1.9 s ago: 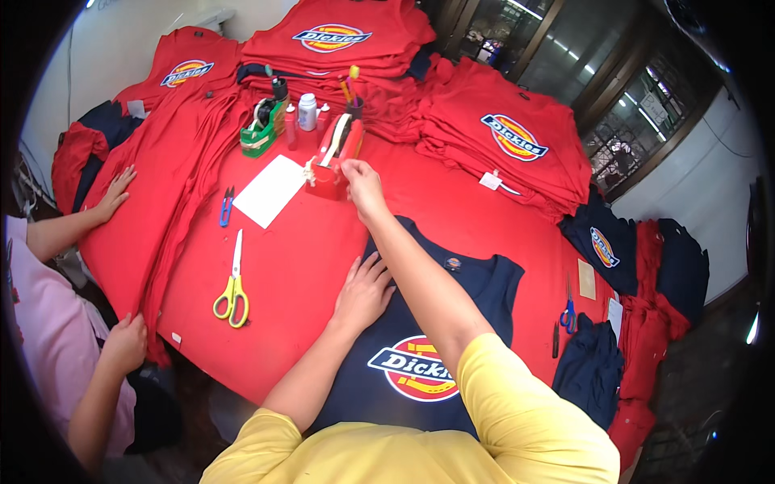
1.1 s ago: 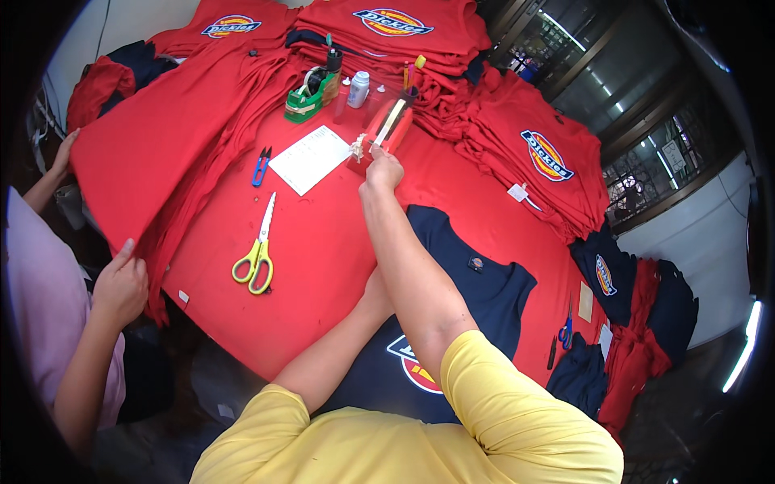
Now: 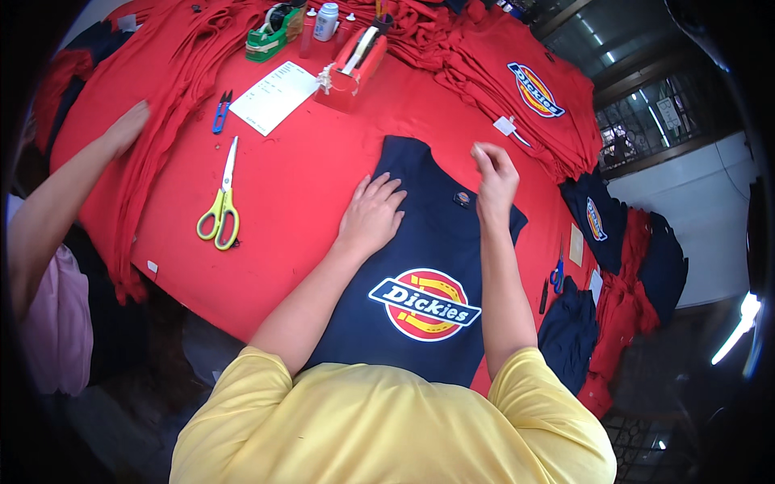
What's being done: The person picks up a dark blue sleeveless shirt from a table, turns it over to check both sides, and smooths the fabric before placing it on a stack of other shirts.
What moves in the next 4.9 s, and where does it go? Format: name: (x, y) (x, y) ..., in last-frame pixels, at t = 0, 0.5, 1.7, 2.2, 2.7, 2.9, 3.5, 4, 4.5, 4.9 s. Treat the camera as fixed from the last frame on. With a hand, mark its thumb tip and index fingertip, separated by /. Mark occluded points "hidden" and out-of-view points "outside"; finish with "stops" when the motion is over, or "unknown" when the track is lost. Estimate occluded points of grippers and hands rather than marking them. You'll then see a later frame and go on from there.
navy sleeveless Dickies shirt: (424, 284) (424, 284) (424, 284) (424, 284) (422, 301) (405, 291) (415, 304) (409, 297) (548, 252) (582, 255)
small piece of white tape: (392, 146) (444, 229) (429, 212) (436, 235) stops
left hand: (399, 212)/(401, 191) (405, 227)/(409, 191) (403, 237)/(408, 216) (288, 300)/(275, 297) (344, 257)/(339, 257) (400, 325)/(407, 310) (340, 313)/(346, 297) (288, 319)/(275, 314) outside unknown
right hand: (477, 151)/(476, 145) (440, 227)/(438, 226) (429, 241)/(419, 215) (496, 352)/(494, 354) (511, 312)/(509, 319) (478, 313)/(485, 317) (481, 331)/(479, 318) (469, 369)/(473, 370) (649, 315)/(647, 307) (692, 308)/(695, 297)

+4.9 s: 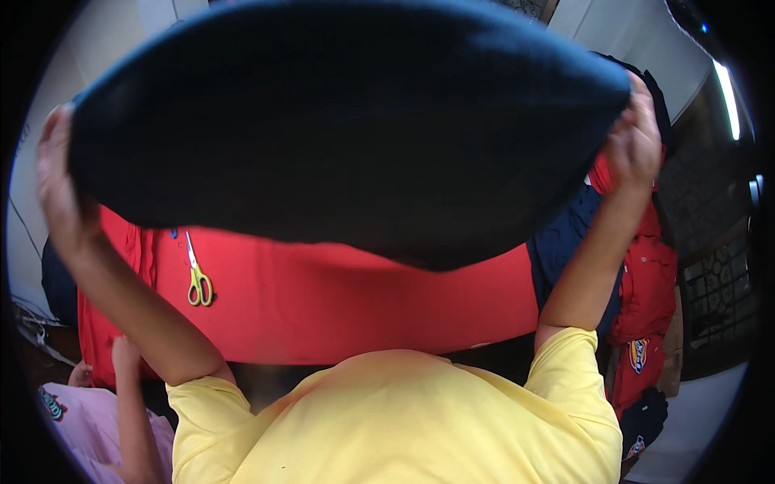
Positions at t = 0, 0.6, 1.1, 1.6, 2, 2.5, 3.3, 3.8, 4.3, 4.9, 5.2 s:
navy sleeveless Dickies shirt: (357, 133) (350, 185) (362, 237) (372, 243) (367, 244) (367, 250) (365, 249) (364, 248) (366, 249) (368, 250) (366, 256)
black thread snips: (509, 196) (509, 196) (509, 196) (525, 194) (460, 205) (463, 210) (446, 220) (429, 223) (429, 224) (509, 270) (506, 265)
left hand: (77, 114)/(78, 104) (218, 251)/(210, 236) (343, 234)/(341, 225) (399, 150)/(397, 153) (408, 197)/(419, 200) (413, 219)/(425, 217) (420, 222)/(421, 221) (411, 218)/(414, 220) unknown
right hand: (634, 84)/(626, 70) (522, 223)/(521, 222) (513, 199)/(520, 197) (530, 198)/(527, 195) (437, 209)/(448, 192) (441, 216)/(444, 214) (430, 219)/(431, 221) (427, 235)/(429, 221) (428, 234)/(430, 223) (492, 283)/(501, 277) (492, 266)/(496, 265)

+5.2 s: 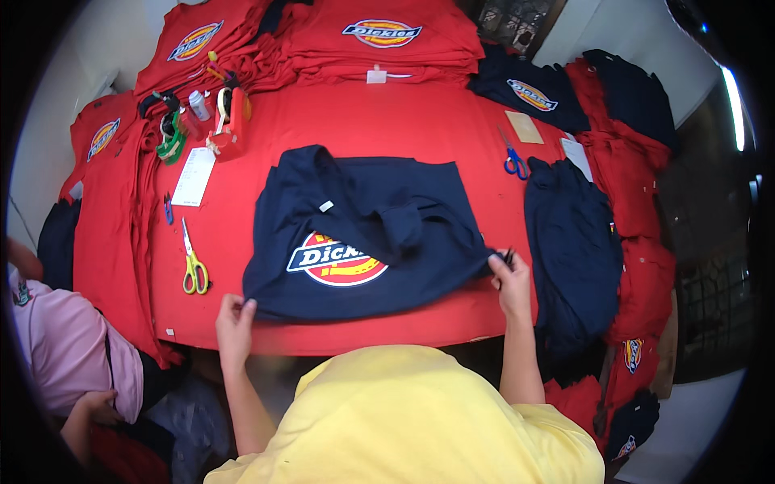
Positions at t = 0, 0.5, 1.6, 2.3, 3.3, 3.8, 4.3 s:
navy sleeveless Dickies shirt: (366, 244) (493, 306) (642, 338) (677, 394) (703, 344) (638, 370) (638, 368)
black thread snips: (507, 258) (648, 318) (675, 354) (691, 417) (703, 392) (614, 394) (665, 358)
left hand: (252, 305)/(244, 306) (152, 203)/(157, 182) (656, 341)/(647, 346) (689, 307)/(682, 300) (710, 330)/(714, 334) (616, 359)/(620, 360) (620, 369)/(634, 356)
right hand: (492, 258)/(496, 257) (633, 304)/(628, 309) (644, 344)/(656, 339) (689, 404)/(690, 405) (700, 387)/(705, 386) (603, 398)/(606, 394) (658, 355)/(659, 356)

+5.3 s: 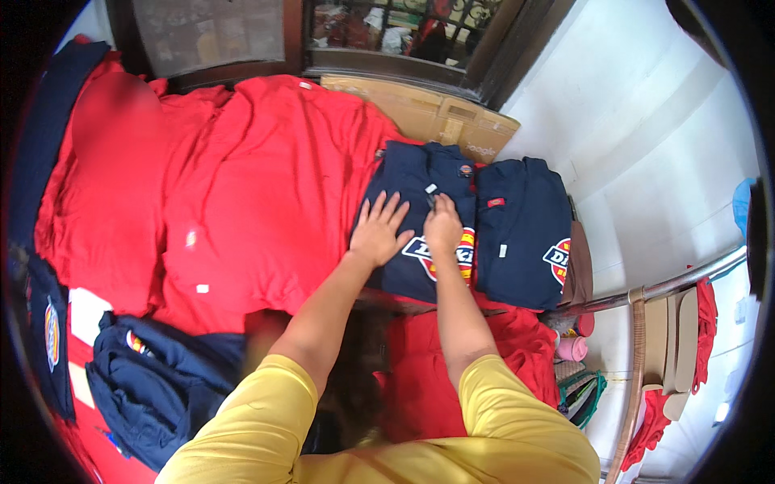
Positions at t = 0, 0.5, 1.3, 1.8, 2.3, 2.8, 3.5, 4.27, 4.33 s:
navy sleeveless Dickies shirt: (170, 385) (170, 385) (189, 395) outside outside outside outside outside outside
black thread snips: (434, 203) (292, 293) (191, 424) (161, 477) outside hidden hidden hidden hidden
left hand: (410, 234)/(405, 203) (326, 470)/(323, 466) unknown
right hand: (433, 211)/(438, 197) (282, 288)/(283, 259) (188, 408)/(187, 394) unknown

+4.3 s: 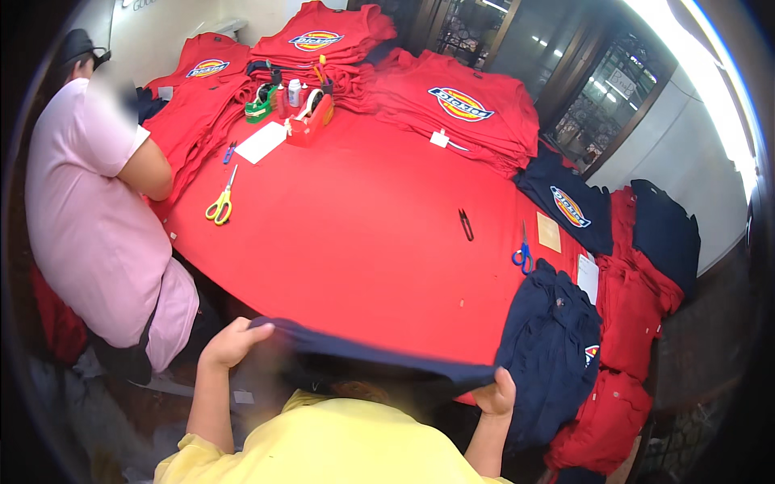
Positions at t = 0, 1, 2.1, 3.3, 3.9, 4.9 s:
navy sleeveless Dickies shirt: (378, 365) (354, 244) (349, 316) (372, 280) stops
left hand: (265, 333)/(277, 332) (323, 168)/(338, 156) (240, 270)/(265, 261) (338, 179)/(328, 172) (350, 179)/(343, 176) (377, 223)/(389, 210)
right hand: (493, 371)/(477, 361) (495, 214)/(473, 206) (479, 324)/(469, 312) (446, 218)/(453, 212) (448, 207)/(453, 210) (398, 232)/(400, 215)

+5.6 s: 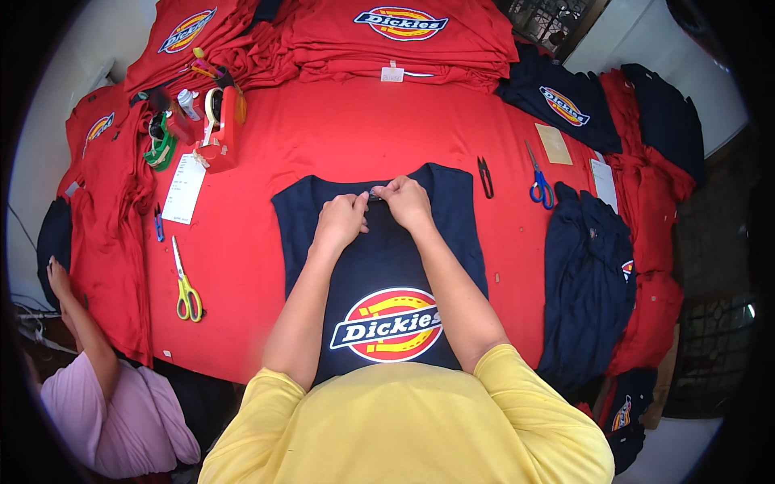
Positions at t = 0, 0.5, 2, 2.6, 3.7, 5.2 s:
navy sleeveless Dickies shirt: (385, 284) (383, 283) (398, 307) (397, 309) (391, 300) (391, 175)
left hand: (368, 200)/(364, 206) (367, 186)/(369, 195) (356, 341)/(354, 337) (337, 347)/(344, 328) (399, 324)/(399, 299) (321, 288)/(299, 256)
right hand: (377, 189)/(391, 196) (379, 183)/(387, 190) (389, 344)/(380, 333) (387, 335)/(382, 328) (430, 274)/(420, 270) (483, 192)/(486, 179)

